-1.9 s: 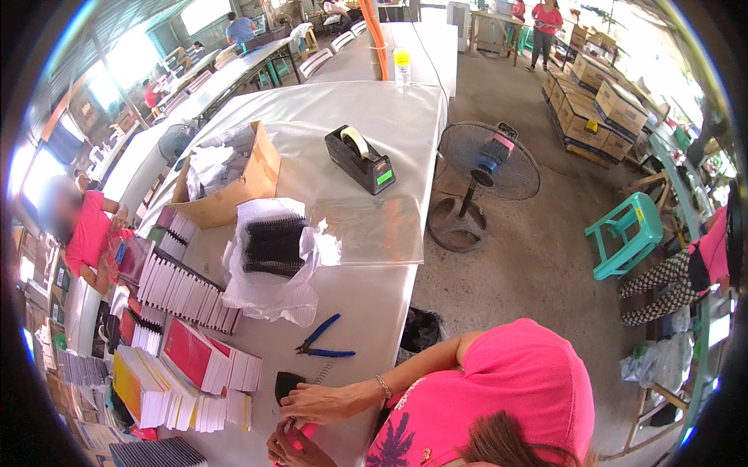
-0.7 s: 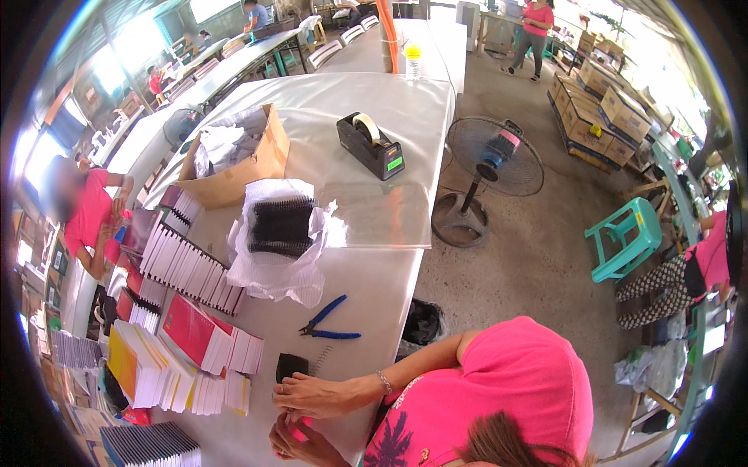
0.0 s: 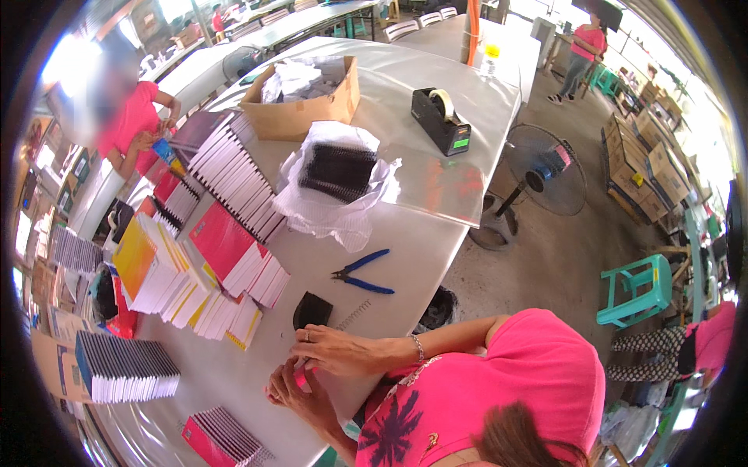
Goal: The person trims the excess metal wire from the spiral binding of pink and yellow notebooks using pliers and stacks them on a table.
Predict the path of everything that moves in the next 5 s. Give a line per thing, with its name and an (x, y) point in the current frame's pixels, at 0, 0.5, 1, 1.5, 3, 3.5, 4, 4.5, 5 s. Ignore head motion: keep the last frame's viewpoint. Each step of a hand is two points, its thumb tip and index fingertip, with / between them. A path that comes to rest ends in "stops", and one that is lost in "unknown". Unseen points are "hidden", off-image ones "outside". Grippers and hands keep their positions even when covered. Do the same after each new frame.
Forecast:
pink notebook: (300, 378) (305, 380) (304, 378) (304, 375) (295, 383) (296, 382) (300, 384) (297, 393) (299, 393)
black spiral coil: (345, 323) (355, 326) (352, 325) (350, 325) (350, 327) (351, 328) (345, 346) (340, 359) (350, 359)
left hand: (306, 368)/(293, 361) (307, 369)/(297, 363) (312, 368)/(298, 362) (312, 368)/(297, 361) (305, 371)/(281, 374) (307, 370)/(282, 376) (309, 377)/(285, 382) (310, 382)/(281, 388) (312, 383)/(284, 387)
right hand: (310, 370)/(303, 361) (316, 370)/(305, 362) (319, 371)/(306, 364) (318, 370)/(308, 365) (313, 369)/(305, 359) (312, 372)/(305, 361) (316, 366)/(307, 356) (317, 344)/(304, 315) (325, 349)/(315, 323)

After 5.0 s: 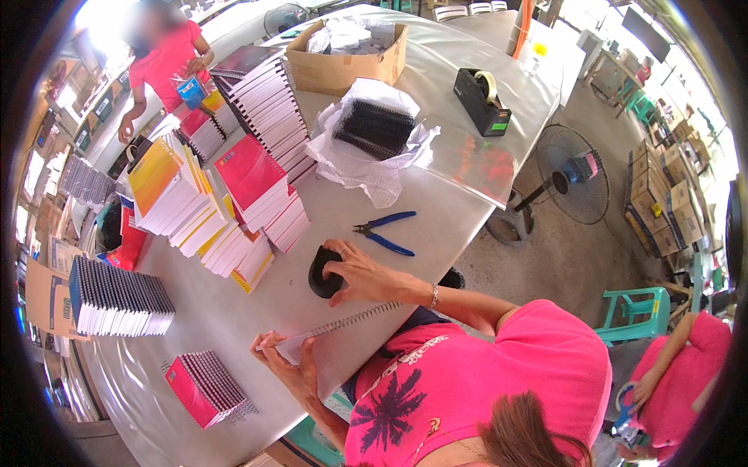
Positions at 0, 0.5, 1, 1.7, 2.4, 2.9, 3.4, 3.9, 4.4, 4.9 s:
pink notebook: (297, 346) (299, 344) (304, 329) (299, 331) (307, 335) (307, 333) (313, 319) (313, 307) stops
black spiral coil: (356, 318) (353, 318) (365, 306) (348, 317) (330, 329) (320, 329) (313, 314) (304, 305) stops
black rounded pad: (325, 271) (314, 279) (321, 300) (319, 327) (307, 332) (292, 329) (296, 293) (320, 274) stops
blue-handled pliers: (381, 231) (381, 231) (381, 231) (381, 231) (381, 231) (381, 231) (381, 231) (392, 226) (323, 346) (318, 348)
left hand: (312, 337)/(282, 338) (313, 335)/(283, 336) (319, 328)/(283, 325) (320, 329)/(284, 329) (323, 330)/(278, 328) (320, 329)/(271, 322) (309, 321)/(272, 320) (298, 326)/(289, 318) (302, 328)/(294, 319) (299, 333)/(293, 321)
right hand: (332, 304)/(327, 275) (339, 314)/(326, 290) (340, 301)/(320, 295) (353, 334)/(322, 323) (331, 324)/(308, 317) (330, 339)/(305, 327) (315, 296)/(301, 271) (390, 231)/(382, 206) (331, 341)/(307, 326) (328, 349)/(303, 334)

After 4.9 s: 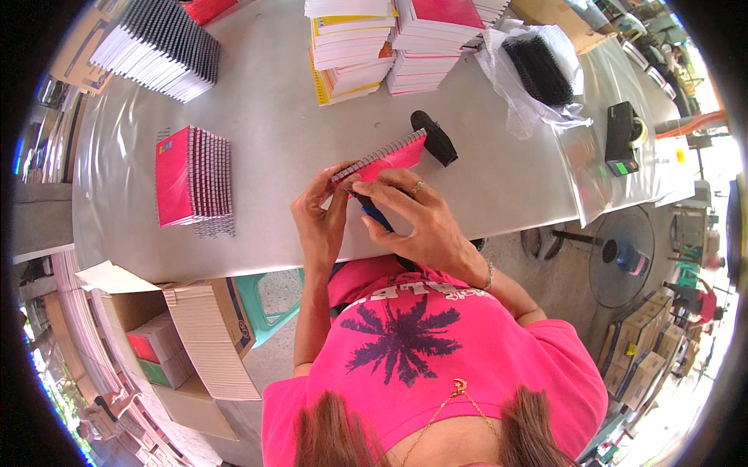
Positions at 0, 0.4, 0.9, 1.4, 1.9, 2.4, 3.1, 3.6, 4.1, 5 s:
pink notebook: (386, 162) (381, 160) (384, 155) (379, 154) (317, 154) (286, 154) (159, 183) (169, 175) stops
black spiral coil: (379, 154) (373, 151) (358, 149) (355, 147) (286, 140) (260, 132) (143, 185) (150, 186) hidden hidden
black rounded pad: (435, 138) (435, 138) (435, 138) (435, 138) (435, 138) (432, 133) (445, 128) stops
blue-handled pliers: (372, 210) (369, 217) (395, 231) (397, 222) (515, 131) (498, 139) stops
left hand: (347, 180)/(349, 164) (342, 186)/(344, 163) (330, 184)/(333, 164) (324, 182)/(327, 160) (269, 172)/(261, 156) (245, 177)/(235, 156) (149, 202)/(140, 199) (160, 184)/(143, 185) (214, 158)/(156, 141) (331, 225)/(327, 220)
right hand: (372, 217)/(363, 183) (366, 219)/(353, 187) (354, 215)/(346, 187) (363, 200)/(346, 184) (458, 131)/(474, 110) (425, 155)/(429, 126) (436, 146)/(452, 118) (436, 148)/(451, 119) (435, 148)/(449, 119) (423, 151)/(441, 124)

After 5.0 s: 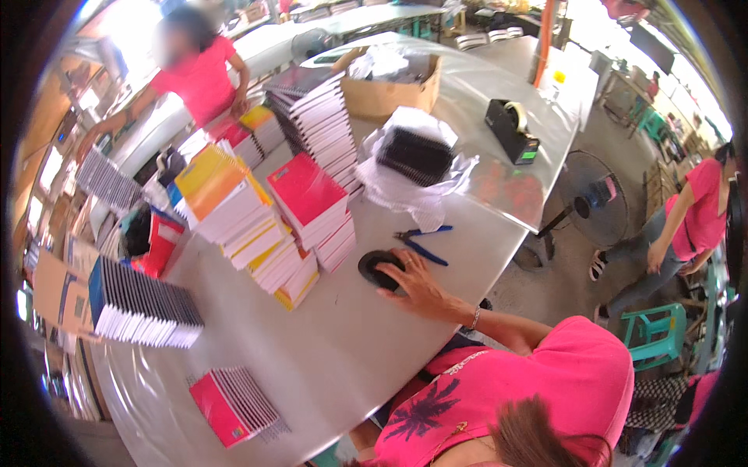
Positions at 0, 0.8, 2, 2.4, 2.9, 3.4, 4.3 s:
pink notebook: (306, 189) (306, 189) (312, 184) (350, 267) (349, 330) (344, 340) (342, 338)
left hand: (363, 379)/(358, 377) (366, 374)/(359, 372) (398, 420)/(384, 400) (361, 324)/(340, 289) (337, 344)/(341, 321) (383, 321)/(352, 325) (374, 318)/(352, 321)
right hand: (383, 293)/(380, 266) (382, 294)/(381, 267) (326, 182)/(325, 171) (369, 254)/(349, 232) (399, 167)/(398, 157) (401, 149)/(397, 145) (390, 303)/(380, 300)

